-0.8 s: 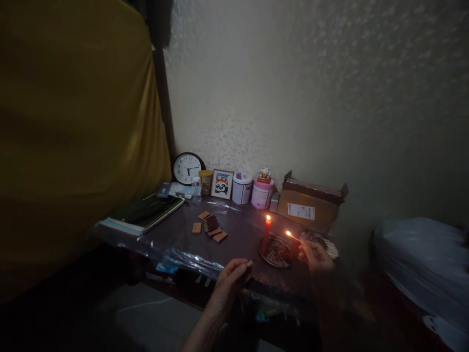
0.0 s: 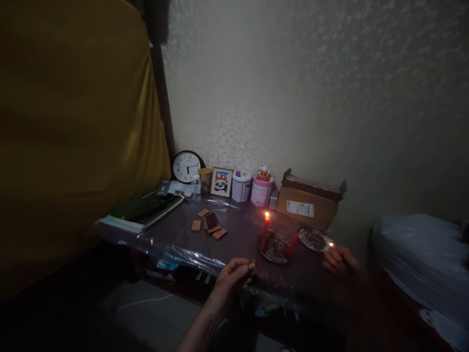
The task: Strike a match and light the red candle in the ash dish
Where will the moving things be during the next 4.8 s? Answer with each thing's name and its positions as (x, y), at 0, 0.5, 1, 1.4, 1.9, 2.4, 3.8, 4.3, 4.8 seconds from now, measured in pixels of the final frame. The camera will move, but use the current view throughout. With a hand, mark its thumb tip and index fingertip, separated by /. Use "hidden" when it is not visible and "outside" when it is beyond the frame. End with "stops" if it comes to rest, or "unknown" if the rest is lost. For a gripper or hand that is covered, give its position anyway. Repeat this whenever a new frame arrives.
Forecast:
wooden match: (333, 247) (329, 252) (325, 254) (327, 252) (331, 253) (331, 253) (332, 256) (346, 258) (347, 263)
brown matchbox: (251, 268) (253, 271) (255, 273) (255, 273) (255, 274) (256, 275) (255, 277) (256, 273) (255, 273)
right hand: (326, 247)/(328, 260) (331, 251)/(334, 264) (328, 251)/(331, 260) (328, 251)/(330, 262) (331, 251)/(332, 261) (331, 252)/(332, 262) (331, 253)/(332, 262) (352, 264)/(351, 264) (354, 268)/(353, 269)

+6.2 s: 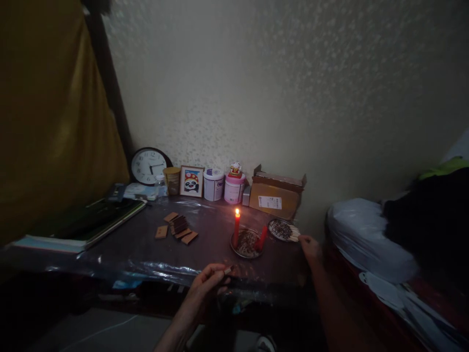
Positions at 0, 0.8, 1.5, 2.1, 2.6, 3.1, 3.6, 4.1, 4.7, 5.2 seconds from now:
left hand: (223, 272)/(224, 270) (224, 271)/(224, 269) (222, 276)/(222, 272) (230, 285)/(228, 274) (228, 284)/(227, 273) (228, 283)/(227, 272) (227, 283)/(227, 272) (228, 282)/(227, 272) stops
right hand: (300, 236)/(300, 239) (304, 236)/(303, 237) (234, 279)/(231, 278) (234, 283)/(232, 276) (232, 283)/(230, 275) (231, 283)/(231, 274) stops

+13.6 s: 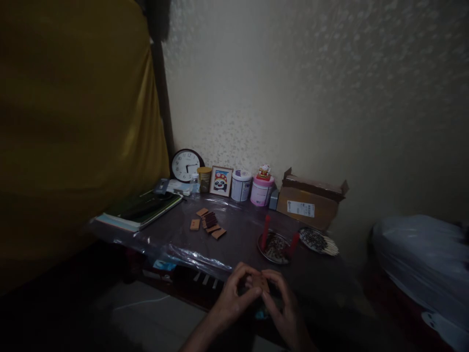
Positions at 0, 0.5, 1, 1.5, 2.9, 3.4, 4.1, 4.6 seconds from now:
left hand: (261, 290)/(262, 280) (262, 292)/(262, 280) (263, 293)/(262, 281) (255, 280)/(253, 262) (252, 277)/(258, 273) stops

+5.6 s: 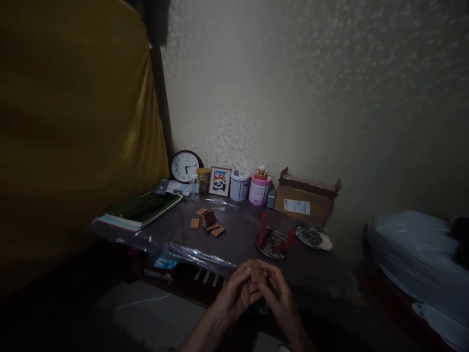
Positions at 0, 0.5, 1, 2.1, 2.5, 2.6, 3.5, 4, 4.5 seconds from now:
brown matchbox: (257, 273) (258, 269) (256, 268) (261, 284) (258, 285) (257, 286) (257, 289) (259, 289) (260, 293)
wooden match: hidden hidden hidden (269, 271) (267, 272) (265, 274) (260, 284) (261, 285) (263, 287)
left hand: (250, 269)/(257, 265) (252, 266)/(257, 262) (251, 264)/(257, 262) (256, 274)/(269, 277) (255, 272)/(267, 277) (257, 274)/(267, 279) (262, 281)/(264, 277) (262, 283)/(265, 279) (264, 285)/(267, 283)
right hand: (260, 281)/(259, 266) (261, 274)/(259, 261) (258, 272)/(258, 260) (272, 270)/(270, 275) (270, 272)/(270, 278) (269, 274)/(269, 280) (267, 289)/(263, 294) (267, 291)/(263, 297) (269, 295)/(265, 300)

